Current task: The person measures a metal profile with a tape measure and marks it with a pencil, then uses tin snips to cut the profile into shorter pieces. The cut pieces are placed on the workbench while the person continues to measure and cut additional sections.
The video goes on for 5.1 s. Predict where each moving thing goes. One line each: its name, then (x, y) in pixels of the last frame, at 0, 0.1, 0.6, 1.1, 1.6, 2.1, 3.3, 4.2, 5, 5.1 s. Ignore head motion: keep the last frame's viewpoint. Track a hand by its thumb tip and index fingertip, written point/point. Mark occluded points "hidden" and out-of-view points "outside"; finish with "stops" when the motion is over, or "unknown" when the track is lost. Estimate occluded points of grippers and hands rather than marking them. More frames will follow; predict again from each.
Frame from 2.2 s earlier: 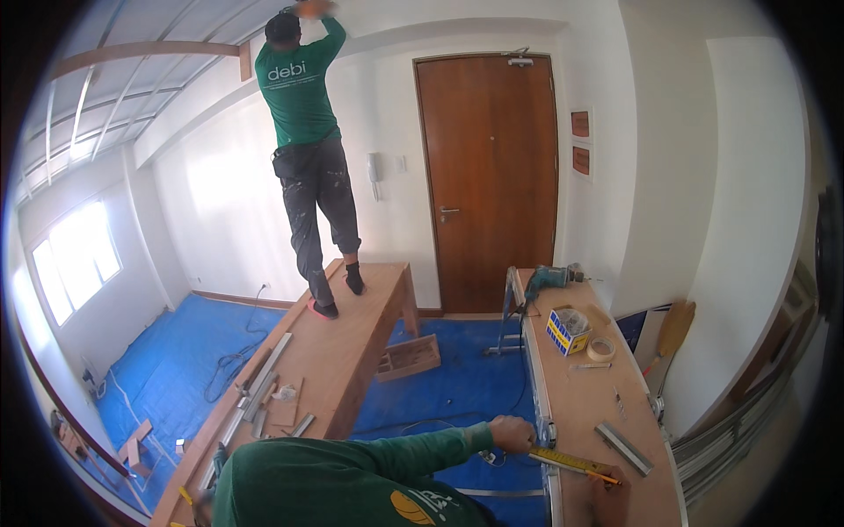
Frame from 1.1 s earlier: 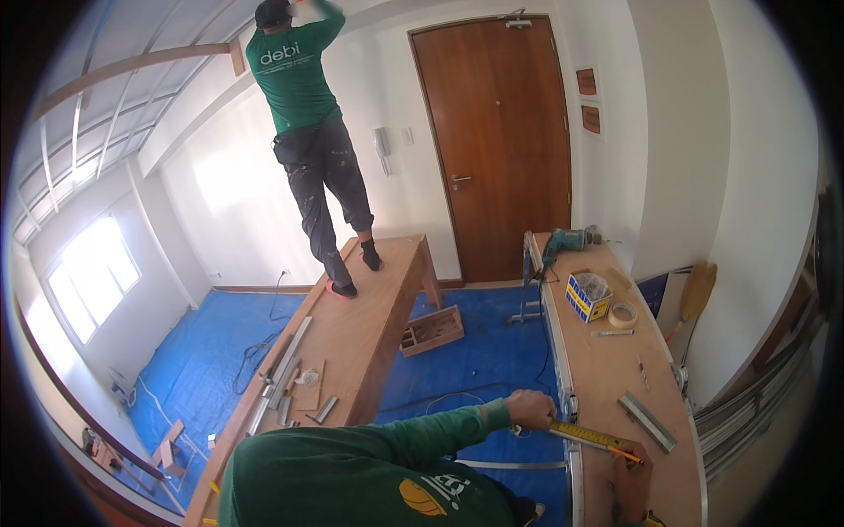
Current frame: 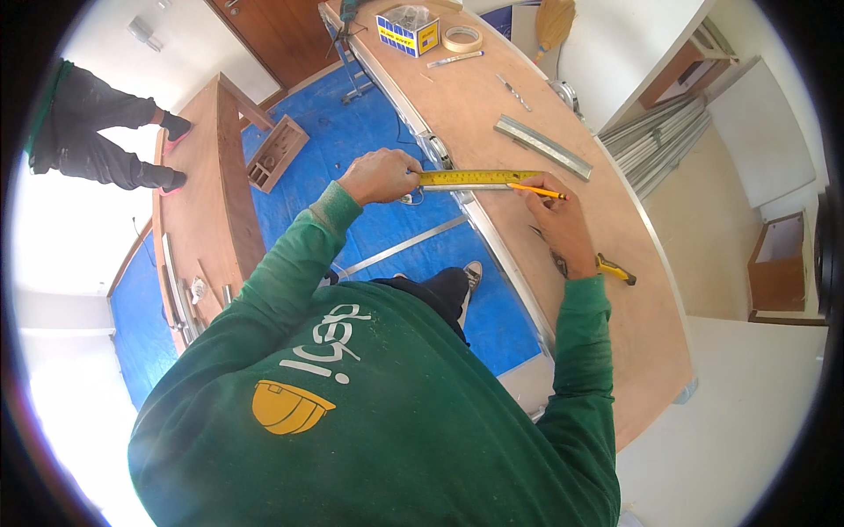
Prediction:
yellow-orange pencil: (537, 191) (537, 190) (536, 191) (537, 191) (536, 191) (536, 192) (577, 181) (538, 184) stops
right hand: (526, 193)/(521, 190) (526, 193)/(521, 190) (525, 193)/(521, 188) (526, 194)/(520, 189) (526, 195)/(523, 189) (526, 195)/(522, 192) (560, 175)/(553, 172) (524, 187)/(520, 184) stops

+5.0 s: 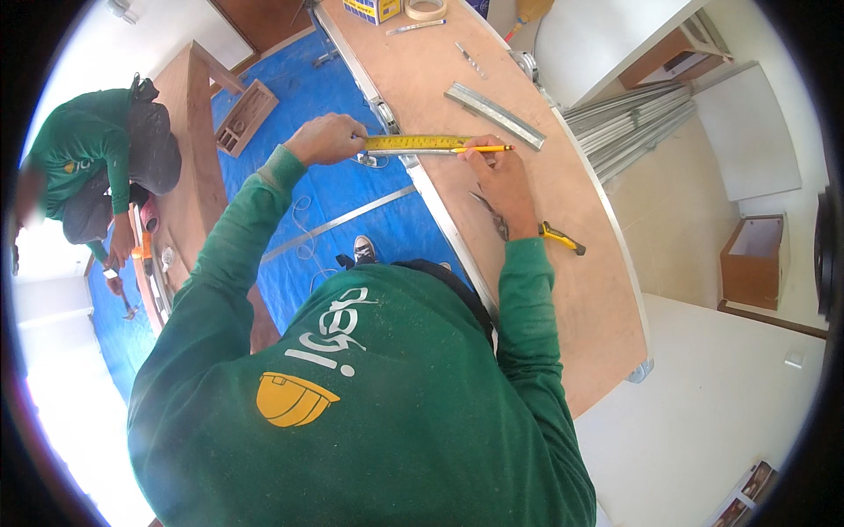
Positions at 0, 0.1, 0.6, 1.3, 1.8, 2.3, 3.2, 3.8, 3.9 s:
red tape measure with yellow blade: (402, 142) (403, 142) (419, 67) (407, 64) (399, 62) stops
yellow-orange pencil: (483, 149) (481, 148) (514, 142) (594, 235) (565, 286) (536, 215) (503, 172) stops
short silver metal profile: (415, 152) (416, 152) (424, 146) (424, 146) (424, 146) (455, 161) (454, 166) stops
left hand: (358, 143)/(361, 140) (358, 144)/(361, 141) (386, 75)/(380, 77) (443, 61)/(440, 36) (447, 89)/(448, 74) (441, 176)/(446, 150) (445, 182)/(451, 154) stops
right hand: (468, 152)/(467, 149) (468, 151)/(467, 149) (500, 137)/(494, 132) (587, 221)/(579, 207) (561, 267)/(562, 259) (530, 210)/(536, 203) (491, 172)/(489, 174) stops

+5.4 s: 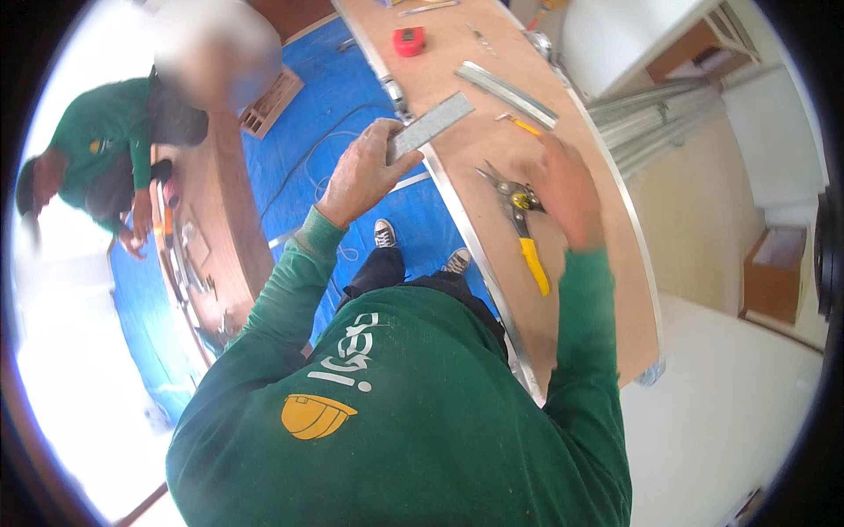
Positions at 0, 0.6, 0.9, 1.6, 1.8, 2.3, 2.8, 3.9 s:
short silver metal profile: (429, 126) (346, 173) (292, 209) (274, 225) (283, 219) (294, 204) (298, 216) (306, 214)
yellow-handled tin snips: (520, 211) (486, 233) (359, 266) (339, 257) (346, 253) (355, 244) (356, 255) (368, 251)
left hand: (419, 157)/(399, 130) (331, 212)/(323, 188) (285, 246)/(277, 221) (270, 258)/(263, 236) (278, 250)/(273, 232) (289, 236)/(284, 220) (290, 246)/(286, 232) (302, 249)/(293, 229)
right hand: (518, 175)/(543, 146) (485, 283)/(490, 251) (383, 298)/(381, 266) (364, 287)/(352, 255) (371, 284)/(360, 252) (374, 279)/(377, 255) (383, 296)/(389, 272) (387, 283)/(400, 271)

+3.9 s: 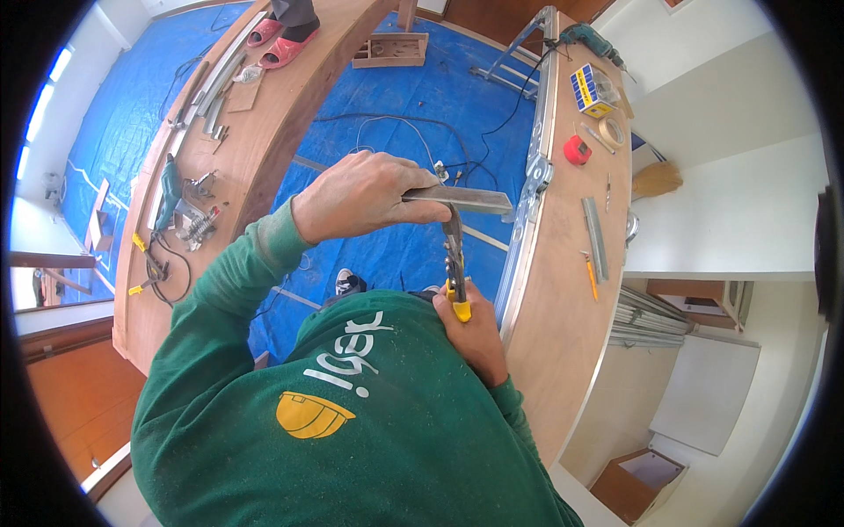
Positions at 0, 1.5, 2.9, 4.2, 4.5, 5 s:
short silver metal profile: (455, 198) (463, 175) (463, 178) (472, 186) (448, 188) (426, 176)
yellow-handled tin snips: (455, 263) (466, 230) (461, 246) (472, 239) (458, 245) (436, 221)
left hand: (440, 222)/(424, 193) (439, 197)/(437, 170) (453, 200)/(442, 184) (470, 212)/(453, 191) (438, 221)/(425, 200) (403, 201)/(397, 196)
right hand: (437, 296)/(447, 294) (446, 256)/(456, 268) (439, 275)/(453, 267) (455, 260)/(461, 266) (439, 273)/(456, 273) (427, 249)/(437, 257)

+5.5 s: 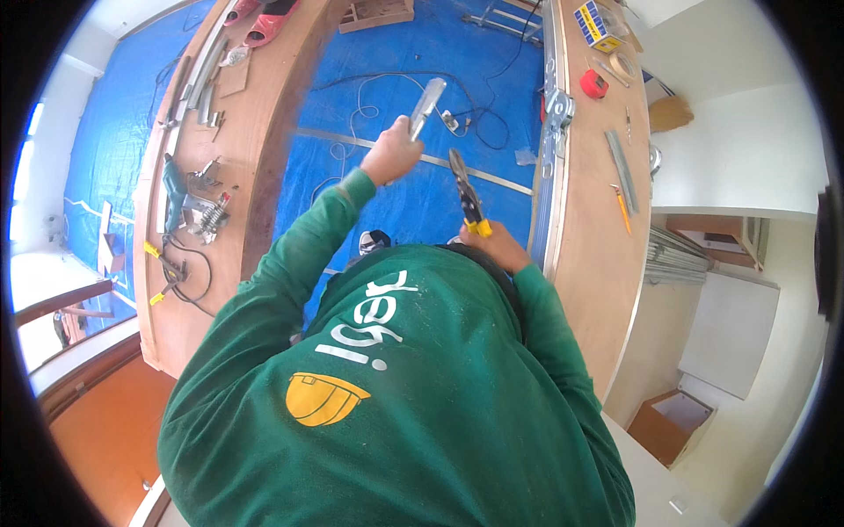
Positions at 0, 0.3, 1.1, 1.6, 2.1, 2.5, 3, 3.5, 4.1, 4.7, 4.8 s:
short silver metal profile: (425, 109) (434, 111) (496, 122) (496, 135) (492, 114) (505, 117) (513, 107) (514, 119) (468, 94) (510, 157) (517, 142)
yellow-handled tin snips: (470, 196) (491, 184) (520, 176) (522, 180) (522, 181) (529, 173) (521, 180) (518, 202) (532, 198) (558, 176) (558, 176)
left hand: (420, 144)/(414, 141) (442, 142)/(435, 139) (502, 157)/(500, 154) (498, 163)/(498, 161) (493, 148)/(495, 144) (503, 152)/(505, 148) (508, 150)/(511, 139) (487, 159)/(492, 144) (476, 105)/(480, 104) (490, 155)/(549, 148) (489, 138)/(509, 98)
right hand: (461, 233)/(467, 231) (481, 225)/(491, 217) (513, 209)/(537, 188) (516, 211)/(535, 203) (514, 225)/(528, 205) (520, 217)/(534, 194) (507, 224)/(512, 217) (506, 254)/(501, 253) (513, 234)/(508, 226) (508, 211)/(505, 193) (496, 205)/(505, 186)

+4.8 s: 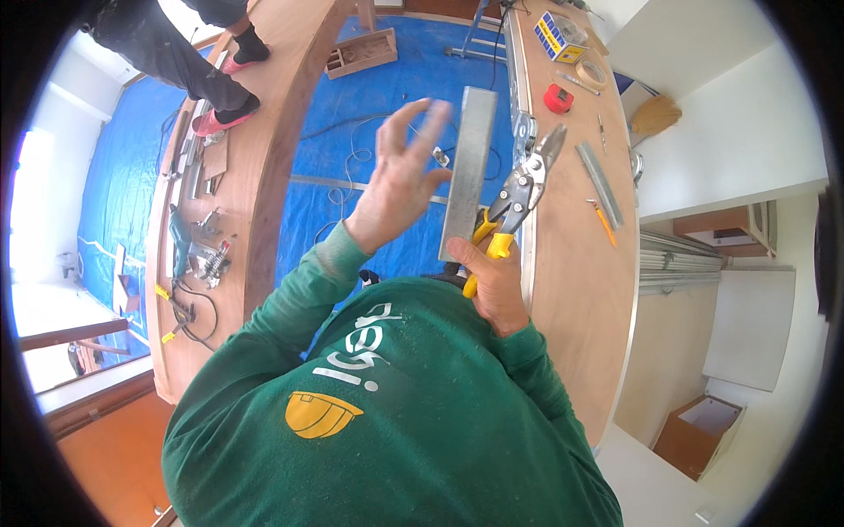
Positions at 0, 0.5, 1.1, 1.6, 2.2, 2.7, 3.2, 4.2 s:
short silver metal profile: (468, 174) (465, 177) (419, 158) (422, 178) (411, 181) (421, 182) (426, 183) (422, 150)
yellow-handled tin snips: (514, 200) (478, 201) (469, 246) (458, 246) (443, 250) (446, 255) (449, 254) (450, 223)
left hand: (439, 174)/(450, 132) (443, 205)/(442, 189) (401, 200)/(403, 186) (400, 216)/(390, 204) (390, 221)/(379, 209) (398, 219)/(384, 206) (403, 227)/(389, 199) (378, 190)/(375, 173)
right hand: (452, 239)/(463, 219) (438, 246)/(449, 219) (474, 289)/(478, 259) (459, 295)/(460, 256) (444, 294)/(449, 271) (440, 298)/(455, 285) (445, 293)/(457, 284) (437, 264)/(456, 259)

